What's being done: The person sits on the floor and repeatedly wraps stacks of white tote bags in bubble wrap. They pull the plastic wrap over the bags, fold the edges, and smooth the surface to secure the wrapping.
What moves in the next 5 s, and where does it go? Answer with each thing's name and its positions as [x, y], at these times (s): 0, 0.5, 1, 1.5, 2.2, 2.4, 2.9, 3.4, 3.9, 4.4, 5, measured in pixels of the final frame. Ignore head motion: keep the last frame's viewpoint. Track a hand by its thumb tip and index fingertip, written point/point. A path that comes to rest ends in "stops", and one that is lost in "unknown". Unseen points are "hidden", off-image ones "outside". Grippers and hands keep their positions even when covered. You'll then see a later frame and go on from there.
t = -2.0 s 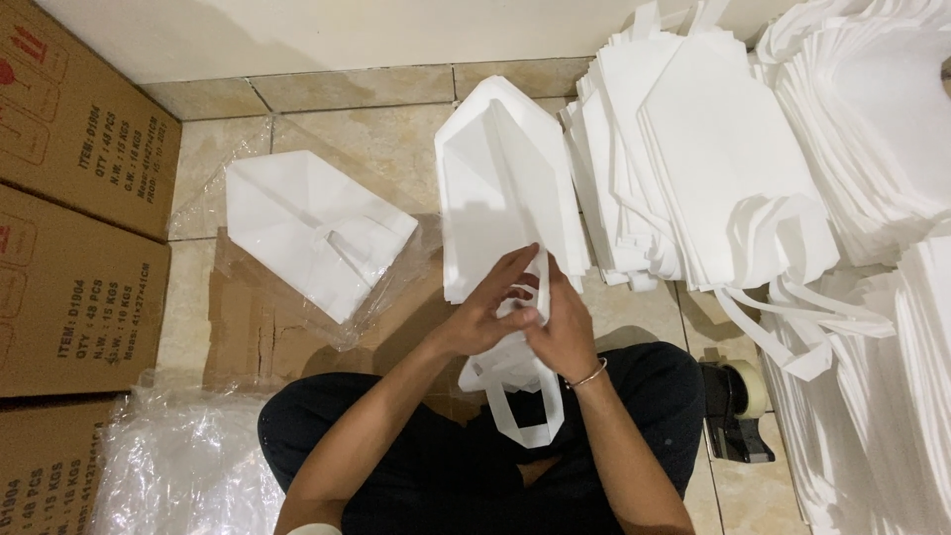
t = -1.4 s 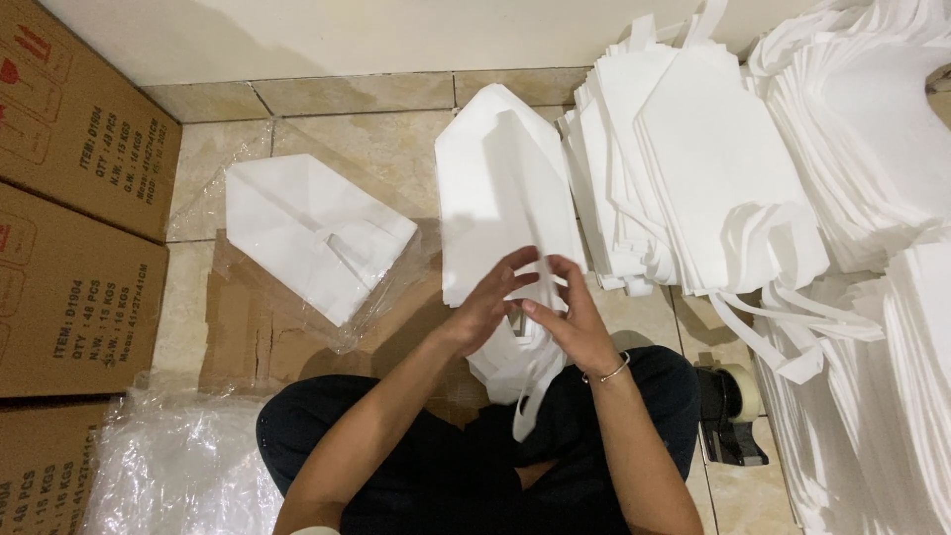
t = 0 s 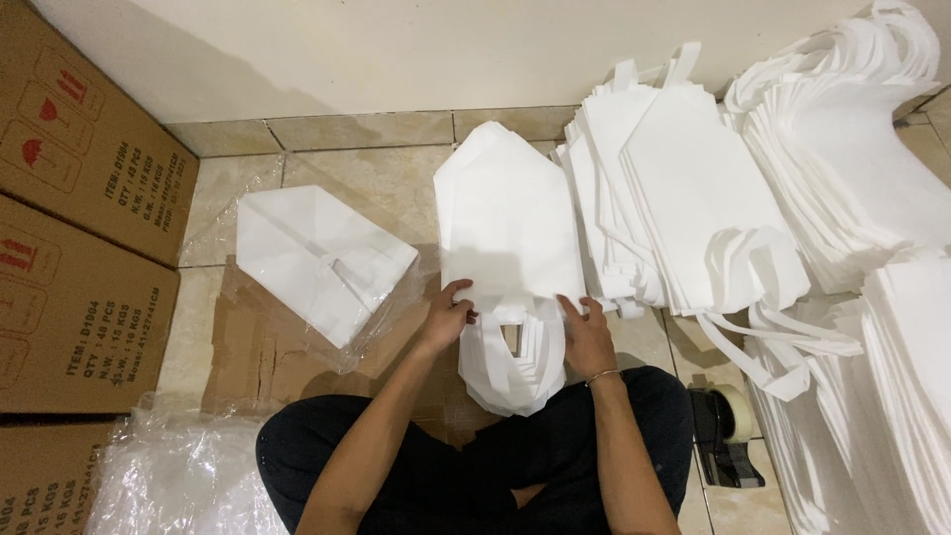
white tote bag: [508, 230] [512, 232] [510, 232] [513, 232] [511, 231] [511, 229] [512, 240] [502, 334] [456, 397] [445, 367] [492, 300]
folded white tote bag bundle: [324, 260] [324, 260] [324, 260] [324, 260] [324, 260] [324, 260] [324, 260] [306, 255] stops
left hand: [466, 303]/[467, 285] [492, 322]/[478, 298] [484, 302]/[472, 303] [502, 305]/[491, 302] [502, 306]/[495, 293] [503, 311]/[497, 295] [415, 331]/[418, 313] [359, 323]/[371, 300] [334, 314]/[336, 290] [320, 328]/[335, 287] [314, 319]/[324, 294]
right hand: [570, 337]/[559, 301] [547, 308]/[566, 305] [522, 331]/[538, 288] [511, 317]/[491, 277] [530, 303]/[499, 283] [532, 303]/[499, 284] [575, 287]/[538, 270] [577, 374]/[538, 369] [538, 438]/[505, 430] [509, 395]/[474, 392] [562, 370]/[530, 351]

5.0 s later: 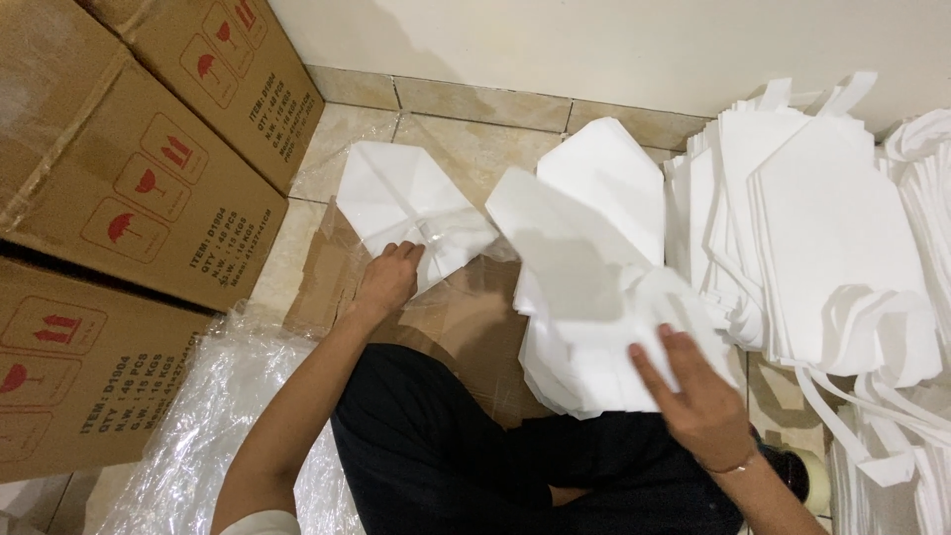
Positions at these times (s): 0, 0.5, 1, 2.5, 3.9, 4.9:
white tote bag: [606, 290] [580, 311] [629, 243] [602, 236] stops
clear plastic sleeve: [413, 208] [411, 206] [413, 205] [375, 217] stops
folded white tote bag bundle: [410, 208] [408, 206] [408, 204] [378, 212] [388, 213] [377, 213]
left hand: [406, 270]/[421, 248] [411, 281]/[424, 237] [422, 289]/[438, 256] [366, 285]/[372, 241] [359, 271]/[367, 256] [352, 293]/[358, 263]
right hand: [661, 379]/[631, 350] [655, 375]/[608, 359] [629, 311]/[605, 290] [371, 304]/[376, 303] [364, 303]/[364, 304] [360, 312]/[363, 308]

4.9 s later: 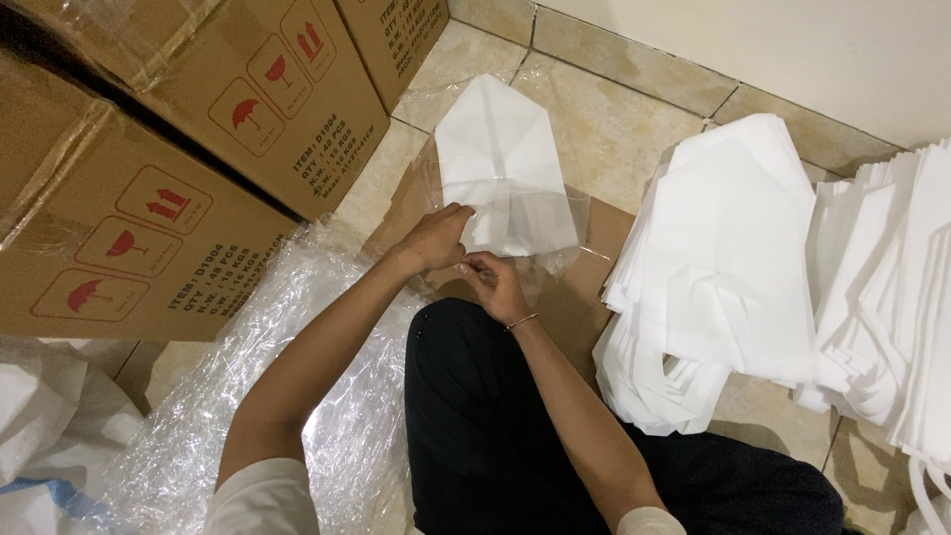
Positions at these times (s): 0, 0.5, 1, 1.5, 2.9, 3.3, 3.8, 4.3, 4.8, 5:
left hand: [459, 247]/[470, 215] [459, 244]/[465, 214] [460, 244]/[466, 216] [465, 243]/[468, 214] [461, 266]/[494, 238] [458, 277]/[493, 257] [461, 282]/[496, 263] [465, 280]/[493, 262] [465, 280]/[491, 267] [467, 283]/[493, 272]
right hand: [460, 268]/[461, 263] [461, 268]/[466, 254] [464, 261]/[471, 245] [465, 265]/[465, 267] [496, 263]/[498, 234] [505, 237]/[513, 237] [496, 242]/[495, 220] [499, 259]/[520, 216] [517, 255]/[520, 225] [519, 249]/[522, 216]

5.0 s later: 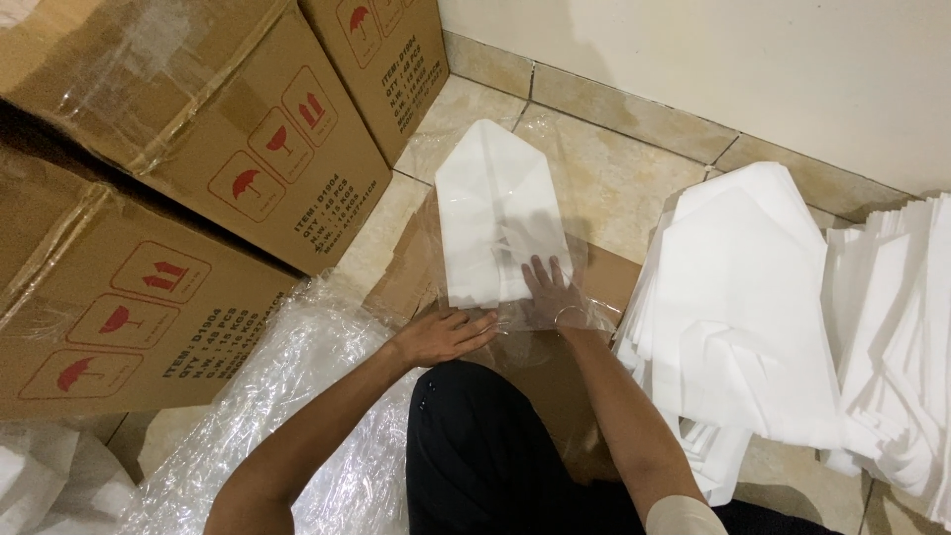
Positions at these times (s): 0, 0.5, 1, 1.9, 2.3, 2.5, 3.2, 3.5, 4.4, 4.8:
white tote bag: [746, 305] [746, 305] [746, 311] [726, 306] [734, 309] [736, 309] [773, 310] [695, 317] [581, 458] [563, 424]
clear plastic sleeve: [504, 220] [514, 225] [539, 245] [539, 245] [539, 245] [539, 245] [532, 244] [517, 240] [505, 223] [503, 227]
left hand: [469, 342]/[496, 332] [450, 361]/[502, 331] [709, 417]/[698, 355] [721, 382]/[710, 346] [742, 373]/[691, 316] [734, 368]/[684, 310] [558, 374]/[578, 360] [530, 357]/[551, 344] [487, 285]/[528, 257] [482, 304]/[533, 286]
right hand: [522, 301]/[525, 267] [544, 356]/[542, 341] [752, 428]/[781, 378] [745, 415]/[729, 361] [761, 415]/[731, 362] [756, 417]/[728, 362] [837, 439]/[834, 381] [774, 434]/[764, 394] outside outside/[602, 502]

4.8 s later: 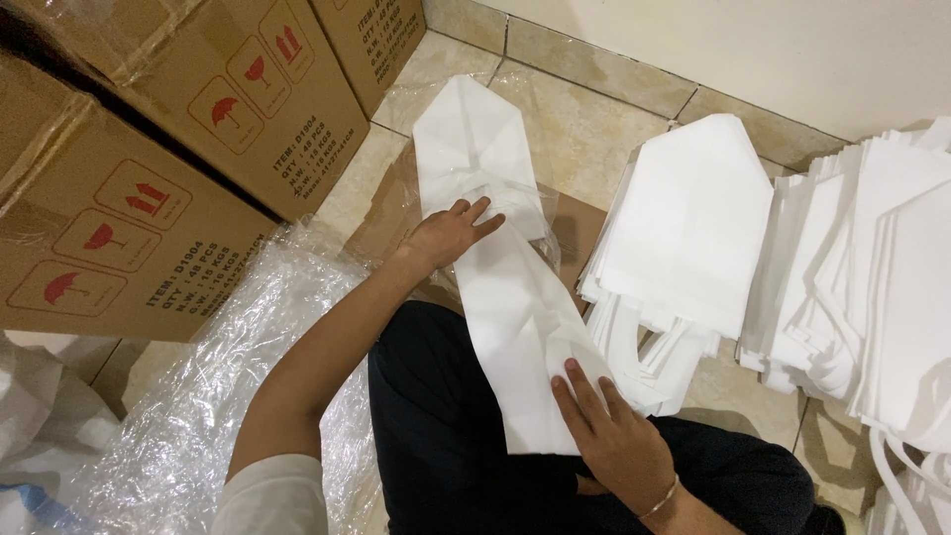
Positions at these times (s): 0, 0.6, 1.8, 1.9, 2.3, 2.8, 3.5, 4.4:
white tote bag: [528, 339] [491, 227] [477, 162] [479, 163] [486, 165] [492, 162] [491, 158] [491, 149]
left hand: [454, 234]/[501, 216] [471, 232]/[480, 225] [519, 286]/[508, 261] [499, 267]/[498, 260] [508, 264]/[498, 260] [511, 224]/[513, 227] [506, 210]/[511, 226] [504, 251]/[489, 226]
right hand: [579, 413]/[554, 381] [506, 297]/[488, 277] [487, 226]/[470, 192] [489, 227]/[473, 185] [496, 238]/[500, 198] [518, 340]/[513, 299] [495, 289]/[494, 280] [496, 217]/[511, 210]

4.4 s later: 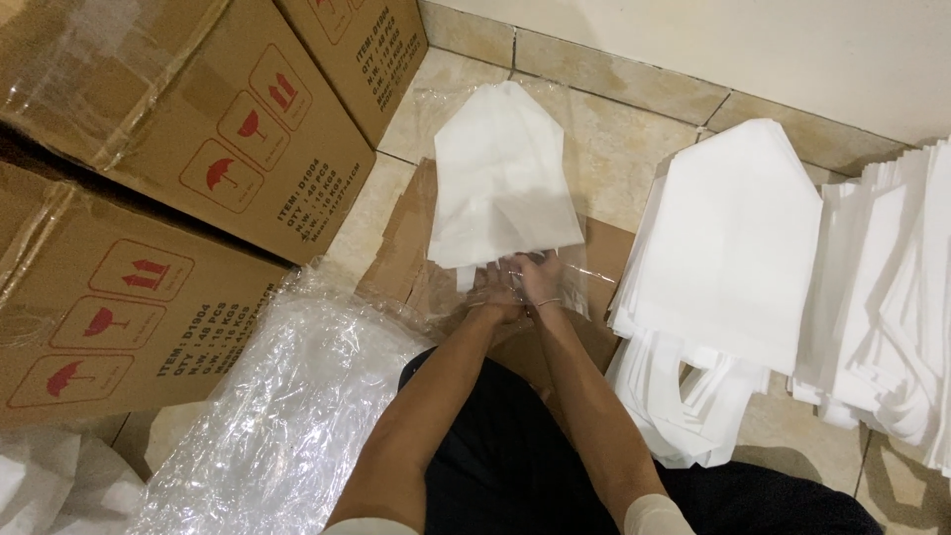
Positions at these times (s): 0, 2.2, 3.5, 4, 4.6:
left hand: [523, 290]/[505, 262] [455, 272]/[467, 246] [489, 252]/[447, 258] [548, 329]/[538, 325] [523, 301]/[520, 289]
right hand: [513, 256]/[528, 245] [501, 273]/[518, 253] [503, 288]/[503, 255] [508, 280]/[507, 251] [513, 279]/[515, 256]

